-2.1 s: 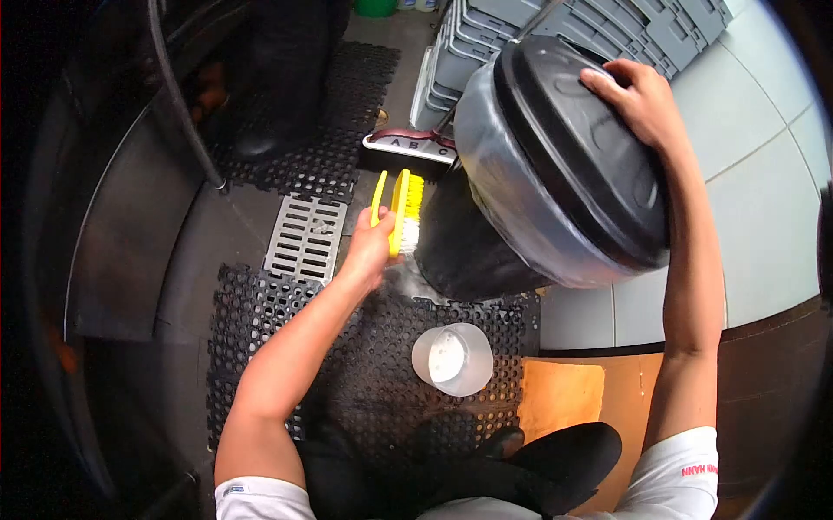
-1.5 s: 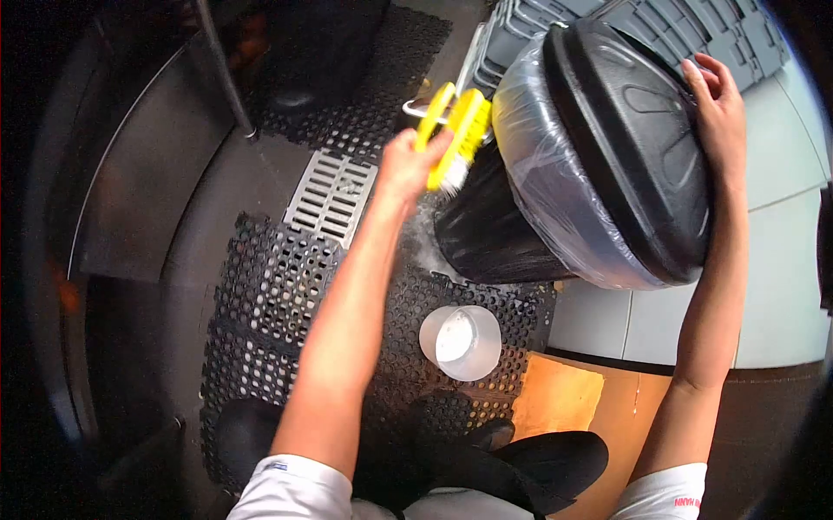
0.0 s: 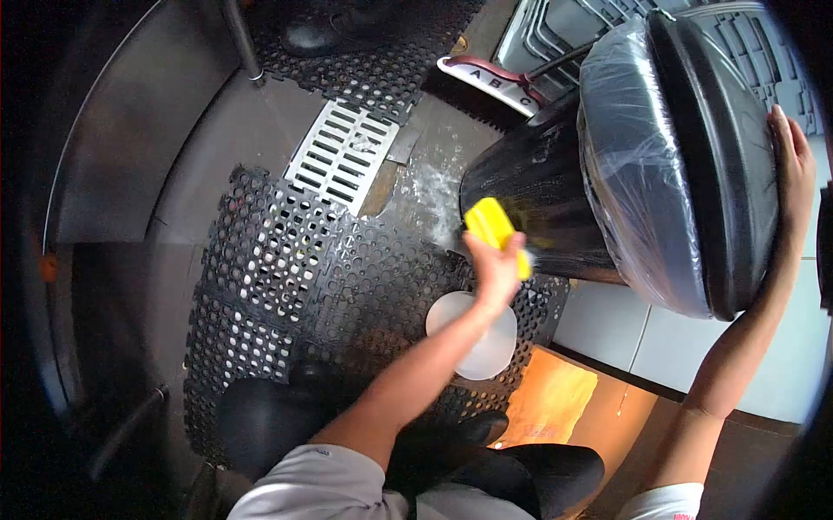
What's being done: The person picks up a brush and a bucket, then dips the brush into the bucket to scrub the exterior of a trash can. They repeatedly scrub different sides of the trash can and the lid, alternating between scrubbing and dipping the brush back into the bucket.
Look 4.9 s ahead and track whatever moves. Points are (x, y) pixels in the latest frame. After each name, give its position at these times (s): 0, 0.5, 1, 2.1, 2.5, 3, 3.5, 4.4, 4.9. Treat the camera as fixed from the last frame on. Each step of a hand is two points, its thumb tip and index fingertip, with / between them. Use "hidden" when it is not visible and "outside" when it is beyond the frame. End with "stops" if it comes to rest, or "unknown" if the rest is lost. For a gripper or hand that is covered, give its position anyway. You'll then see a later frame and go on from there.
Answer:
yellow scrub brush: (496, 234) (478, 219) (459, 195) (459, 199) (474, 169) (525, 174) (466, 199) (517, 182) (529, 170)
left hand: (519, 237)/(491, 229) (496, 217)/(469, 212) (479, 200)/(453, 183) (473, 197)/(441, 168) (487, 171)/(459, 147) (538, 190)/(482, 153) (484, 210)/(443, 184) (535, 192)/(485, 158) (545, 189)/(496, 146)
right hand: (778, 121)/(773, 113) (771, 103)/(770, 115) (771, 101)/(775, 110) (796, 147)/(791, 124) (790, 140)/(786, 117) (779, 130)/(777, 114) (781, 126)/(776, 111) (773, 105)/(765, 94) (772, 102)/(762, 98)

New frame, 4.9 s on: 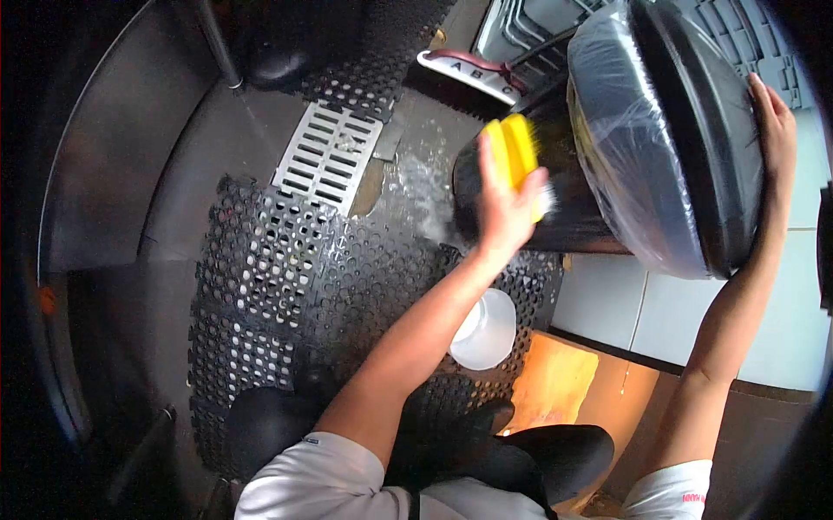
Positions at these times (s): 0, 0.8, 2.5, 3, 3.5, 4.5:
yellow scrub brush: (517, 159) (481, 170) hidden hidden (521, 218) (526, 190)
black lidded trash can with liner: (625, 156) (627, 153) hidden hidden (618, 171) (624, 147)
left hand: (535, 176)/(483, 136) (496, 185)/(459, 143) unknown

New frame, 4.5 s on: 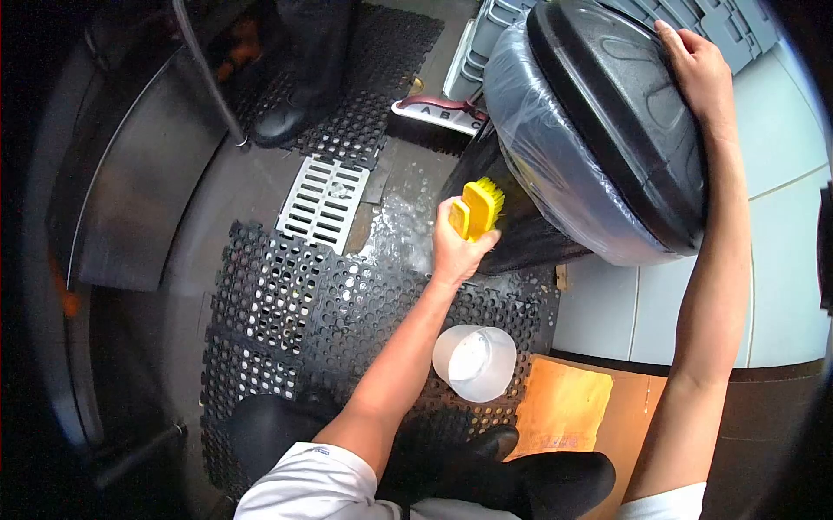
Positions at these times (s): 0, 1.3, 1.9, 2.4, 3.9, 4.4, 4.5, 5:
yellow scrub brush: (476, 209) (399, 219) (354, 229) (344, 259) (356, 269) (387, 238) (445, 216) (486, 208)
translucent white plastic bucket: (475, 361) (475, 361) (451, 317) (400, 209) (406, 196) (457, 360) (464, 376) (472, 394)
left hand: (493, 236)/(469, 200) (429, 236)/(400, 220) (354, 222)/(365, 220) (337, 237)/(359, 247) (345, 253)/(366, 267) (399, 255)/(385, 222) (449, 246)/(427, 207) (500, 227)/(467, 205)
right hand: (658, 26)/(672, 45) (567, 274)/(580, 252) (481, 338)/(470, 323) (439, 246)/(469, 200) (436, 232)/(463, 196) (484, 366)/(481, 360) (498, 369)/(502, 350) (707, 51)/(719, 37)

